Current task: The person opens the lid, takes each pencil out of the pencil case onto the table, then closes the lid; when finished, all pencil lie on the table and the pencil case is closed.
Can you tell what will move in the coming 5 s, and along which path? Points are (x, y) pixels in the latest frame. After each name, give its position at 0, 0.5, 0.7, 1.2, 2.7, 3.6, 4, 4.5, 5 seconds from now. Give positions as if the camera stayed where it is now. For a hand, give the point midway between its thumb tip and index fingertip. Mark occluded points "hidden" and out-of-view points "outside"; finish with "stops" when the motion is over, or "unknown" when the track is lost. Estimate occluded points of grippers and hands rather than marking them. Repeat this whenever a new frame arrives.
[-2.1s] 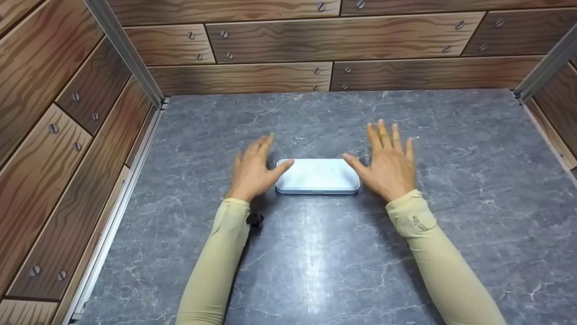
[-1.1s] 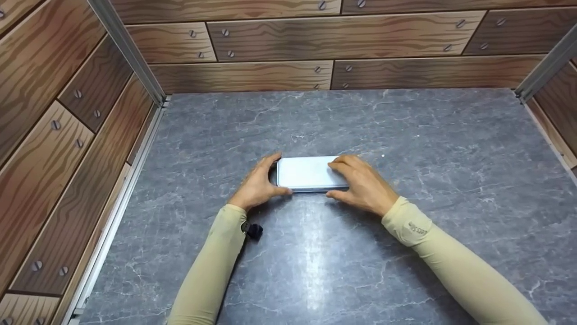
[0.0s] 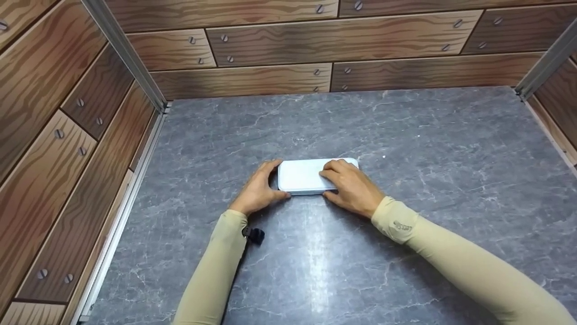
light blue pencil case with hinged lid: (318, 176) (318, 176) (318, 175) (317, 175) (318, 165) stops
right hand: (329, 188) (330, 188) (330, 187) (334, 181) (349, 139) (352, 131) (351, 149) (339, 167) (339, 172)

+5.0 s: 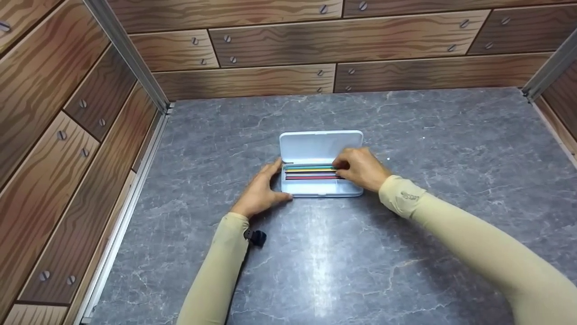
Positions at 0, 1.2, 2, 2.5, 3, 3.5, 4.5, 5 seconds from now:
yellow pencil: (319, 171) (320, 172) (335, 169) (361, 178) (390, 189) (390, 193) (374, 219) (374, 219)
right hand: (342, 174) (341, 178) (354, 178) (378, 186) (402, 198) (400, 197) (389, 187) (363, 173)

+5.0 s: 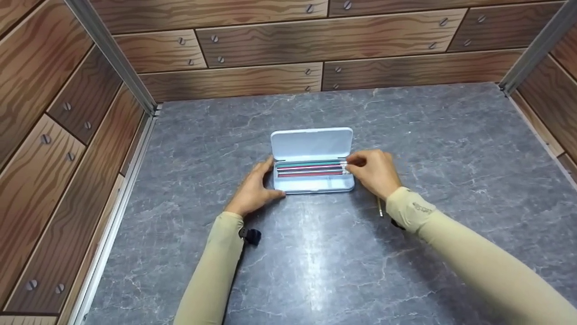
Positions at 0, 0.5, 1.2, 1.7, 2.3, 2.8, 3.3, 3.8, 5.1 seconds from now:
teal pencil: (311, 165) (311, 165) (310, 165) (310, 165) (310, 169) (310, 170) (323, 166) (351, 170) (391, 180)
right hand: (353, 168) (334, 170) (333, 173) (333, 175) (335, 174) (334, 177) (348, 176) (374, 182) (405, 192)

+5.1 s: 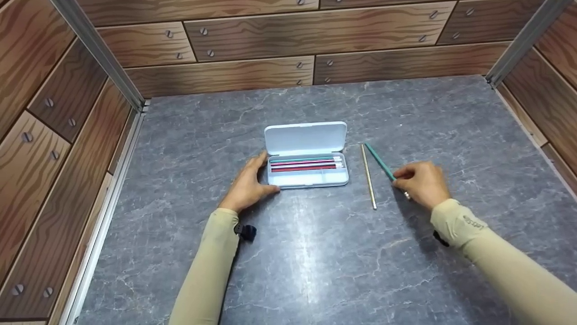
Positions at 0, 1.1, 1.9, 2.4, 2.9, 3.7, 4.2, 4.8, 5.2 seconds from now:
teal pencil: (387, 172) (381, 174) (374, 174) stops
right hand: (398, 183) (385, 190) (377, 168) (347, 161) (335, 164) (331, 167) stops

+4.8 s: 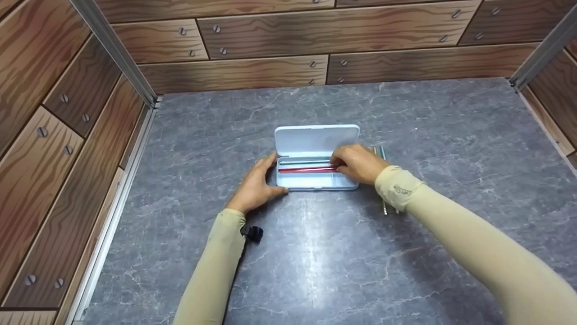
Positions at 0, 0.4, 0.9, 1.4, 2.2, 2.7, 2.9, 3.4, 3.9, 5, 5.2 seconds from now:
red striped pencil: (314, 169) (314, 168) (314, 166) (323, 162) (360, 169) (384, 172) (396, 173) (409, 172) (402, 179) (385, 161) (385, 161)
right hand: (340, 171) (341, 171) (341, 172) (352, 172) (386, 182) (407, 185) (418, 186) (423, 186) (408, 194) (399, 182) (384, 173)

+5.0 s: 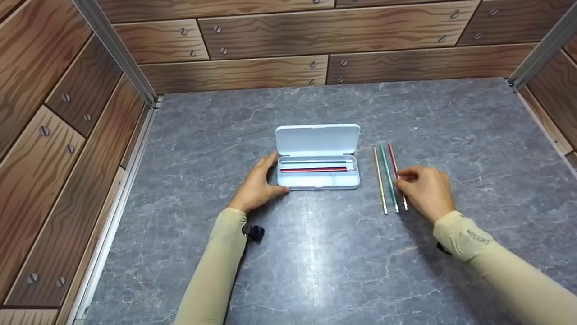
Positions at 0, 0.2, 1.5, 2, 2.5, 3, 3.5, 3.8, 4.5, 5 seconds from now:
teal pencil: (316, 162) (316, 162) (314, 166) (315, 168) (317, 162) (339, 161) (365, 168) (380, 173) (414, 169) (414, 171)
right hand: (399, 181) (384, 172) (340, 167) (338, 168) (342, 169) (363, 173) (387, 181) (401, 186) (429, 185) (425, 185)

